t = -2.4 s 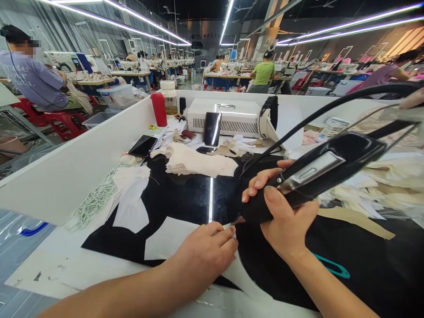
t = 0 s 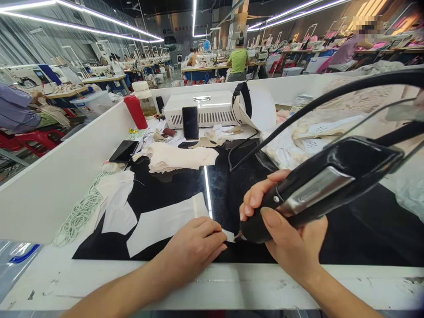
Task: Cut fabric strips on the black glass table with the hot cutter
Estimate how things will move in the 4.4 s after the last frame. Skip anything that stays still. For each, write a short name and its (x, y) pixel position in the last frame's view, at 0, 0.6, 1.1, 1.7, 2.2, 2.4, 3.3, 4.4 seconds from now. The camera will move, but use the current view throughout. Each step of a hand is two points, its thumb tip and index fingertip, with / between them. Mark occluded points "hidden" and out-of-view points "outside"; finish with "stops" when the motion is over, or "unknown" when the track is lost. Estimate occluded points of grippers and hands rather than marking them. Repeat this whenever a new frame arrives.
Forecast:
black hot cutter: (318, 188) (324, 194) (323, 199) (316, 185) (292, 186) (291, 187) (314, 185) (306, 200)
left hand: (227, 244)/(227, 244) (216, 248)/(219, 249) (219, 250)/(224, 244) (220, 261)/(226, 251) stops
right hand: (259, 206)/(272, 181) (262, 211)/(280, 186) (267, 215)/(283, 187) (258, 205)/(273, 180) (242, 204)/(257, 181) (240, 203)/(255, 180) (258, 202)/(272, 181) (252, 218)/(263, 192)

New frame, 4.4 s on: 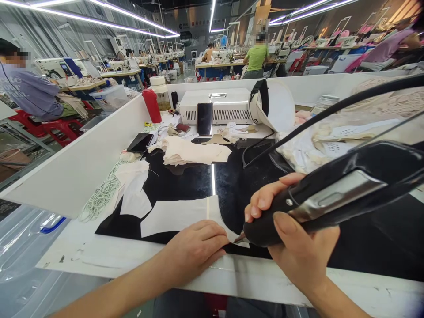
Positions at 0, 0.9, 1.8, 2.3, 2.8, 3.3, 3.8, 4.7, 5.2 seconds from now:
black hot cutter: (333, 194) (329, 165) (307, 165) (302, 166) (304, 165) (291, 165) (294, 171) (286, 169) (281, 168)
cream fabric piece: (189, 215) (209, 208) (206, 230) (205, 232) (204, 232) (204, 232) (202, 232) (198, 232) (198, 232)
left hand: (228, 252)/(233, 245) (205, 226)/(213, 226) (226, 230)/(237, 212) (224, 231)/(236, 208) (223, 231)/(233, 214) (222, 231)/(236, 212) (219, 229)/(234, 209) (217, 227)/(227, 215) (217, 228)/(226, 214)
right hand: (272, 209)/(284, 186) (277, 169)/(297, 157) (260, 172)/(278, 161) (257, 172)/(274, 160) (257, 172)/(275, 158) (253, 172)/(267, 160) (252, 177)/(265, 166) (246, 179)/(259, 168) (242, 177)/(255, 167)

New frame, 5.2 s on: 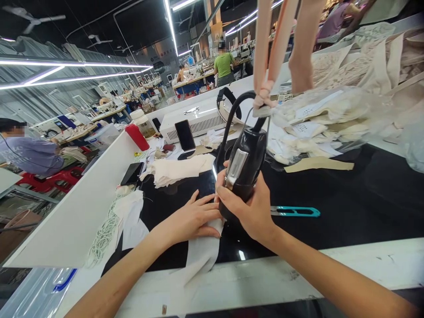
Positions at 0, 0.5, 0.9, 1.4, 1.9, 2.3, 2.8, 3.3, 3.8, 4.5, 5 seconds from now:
black hot cutter: (244, 170) (244, 173) (247, 170) (259, 160) (255, 171) (255, 191) (243, 184) (221, 152) (223, 153) (225, 157) (229, 160)
cream fabric piece: (203, 248) (204, 249) (204, 248) (205, 223) (204, 238) (205, 242) (206, 244) (205, 246) (203, 247) (203, 246) (207, 247)
left hand: (220, 240)/(226, 222) (219, 238)/(230, 218) (215, 230)/(220, 218) (202, 237)/(214, 239) (203, 214)/(216, 211) (205, 216)/(217, 214) (207, 218)/(218, 217) (209, 219)/(217, 216) (208, 220)/(217, 217) (208, 223)/(218, 223) (212, 229)/(222, 230)
right hand: (213, 187)/(226, 173) (213, 193)/(223, 175) (213, 188)/(226, 174) (223, 180)/(235, 163) (224, 194)/(232, 173) (233, 200)/(242, 179) (229, 181)/(239, 159) (200, 167)/(213, 153) (202, 169)/(214, 156) (202, 174)/(215, 160) (207, 178)/(220, 161)

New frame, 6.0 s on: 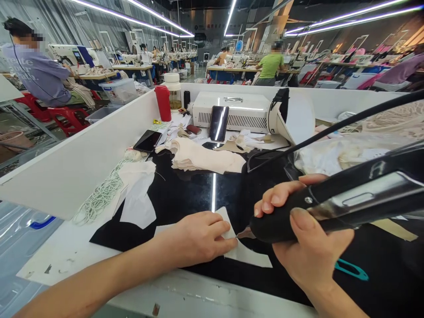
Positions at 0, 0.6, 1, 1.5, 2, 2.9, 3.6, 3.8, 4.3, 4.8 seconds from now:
black hot cutter: (351, 196) (423, 238) outside (400, 220) (373, 210) (409, 203) (391, 234) (389, 232) (395, 234) (400, 237)
cream fabric piece: (209, 238) (201, 229) (192, 228) (194, 230) (195, 231) (196, 229) stops
left hand: (224, 239)/(232, 241) (226, 241)/(240, 245) (225, 252)/(238, 258) (230, 257)/(240, 260) (229, 254)/(241, 256) (230, 243)/(236, 241) (241, 252)/(240, 253) (239, 250)/(239, 252) (243, 258)/(242, 253) (248, 252)/(234, 255)
right hand: (288, 204)/(303, 184) (343, 233)/(358, 205) (336, 243)/(353, 211) (316, 228)/(332, 202) (297, 216)/(314, 195) (305, 209)/(328, 187) (299, 234)/(323, 219) (298, 233)/(324, 217) (303, 233)/(325, 218) (307, 237)/(325, 218)

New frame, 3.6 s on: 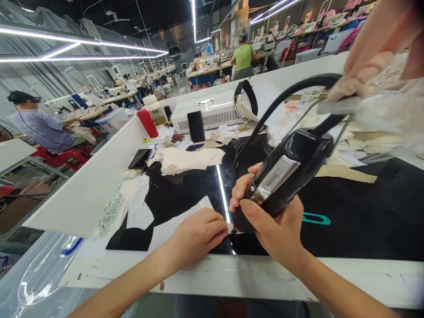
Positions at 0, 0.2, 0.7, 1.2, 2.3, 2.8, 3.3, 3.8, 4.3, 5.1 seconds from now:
black hot cutter: (283, 179) (282, 178) (286, 179) (286, 180) (280, 177) (284, 176) (286, 177) (286, 180) (289, 179) (300, 177)
right hand: (234, 197)/(250, 182) (234, 196)/(251, 181) (237, 195)/(254, 181) (237, 197)/(252, 181) (232, 195)/(252, 178) (234, 191)/(254, 178) (235, 191)/(254, 180) (235, 195)/(255, 181) (237, 195)/(256, 188) (243, 193)/(262, 173)

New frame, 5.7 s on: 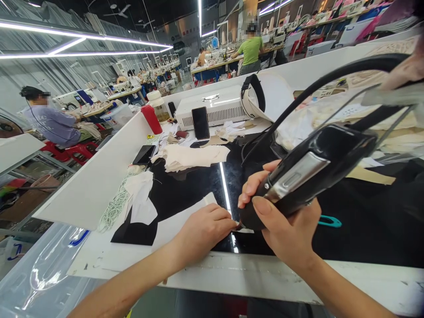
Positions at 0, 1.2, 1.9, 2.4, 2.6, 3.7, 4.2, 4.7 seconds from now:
black hot cutter: (305, 175) (322, 140) stops
cream fabric piece: (188, 216) (207, 222) (187, 159) (194, 159) stops
white fabric piece: (141, 198) (141, 198) (141, 198) (141, 198) (140, 205) (171, 223) (175, 224) (180, 202)
left hand: (236, 226)/(235, 228) (220, 174)/(223, 171) (171, 149)/(167, 147) (149, 179)/(146, 175) (148, 176)/(147, 176) (189, 188)/(189, 195) (193, 190)/(193, 198) (187, 183)/(191, 188)
right hand: (246, 193)/(267, 172) (219, 218)/(222, 203) (208, 151)/(207, 146) (192, 175)/(191, 174) (191, 182)/(192, 182) unknown

